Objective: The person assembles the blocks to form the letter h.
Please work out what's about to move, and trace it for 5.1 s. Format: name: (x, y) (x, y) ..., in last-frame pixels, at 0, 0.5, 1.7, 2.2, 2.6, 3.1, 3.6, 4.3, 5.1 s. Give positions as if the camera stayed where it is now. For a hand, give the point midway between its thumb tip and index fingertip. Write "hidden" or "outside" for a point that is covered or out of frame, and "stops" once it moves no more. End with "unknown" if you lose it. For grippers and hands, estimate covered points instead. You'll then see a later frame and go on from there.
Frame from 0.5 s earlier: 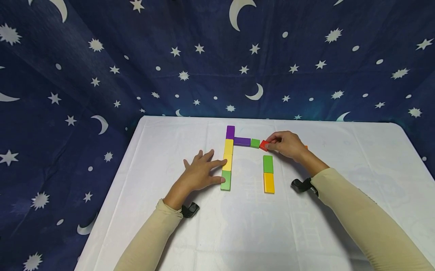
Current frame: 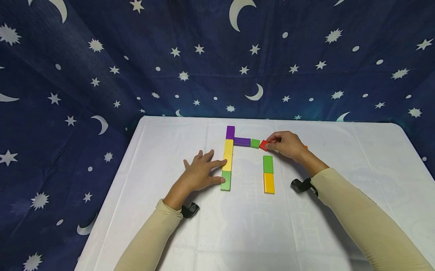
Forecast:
orange square block: (306, 148) hidden (302, 150) (298, 151) (282, 149) (270, 149) (269, 152) stops
right hand: (269, 145) (273, 140) (304, 149) (299, 151) (285, 148) (274, 147) (273, 150) stops

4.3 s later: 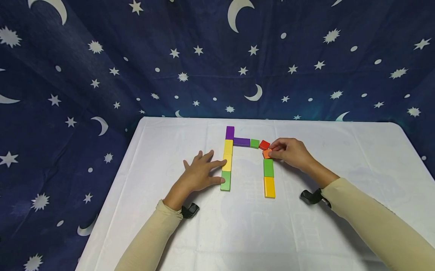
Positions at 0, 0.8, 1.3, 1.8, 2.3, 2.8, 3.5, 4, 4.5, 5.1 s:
right hand: (272, 152) (272, 153) (272, 153) (272, 152) (272, 169) (273, 171) (273, 170) (270, 178) (271, 190) (271, 190)

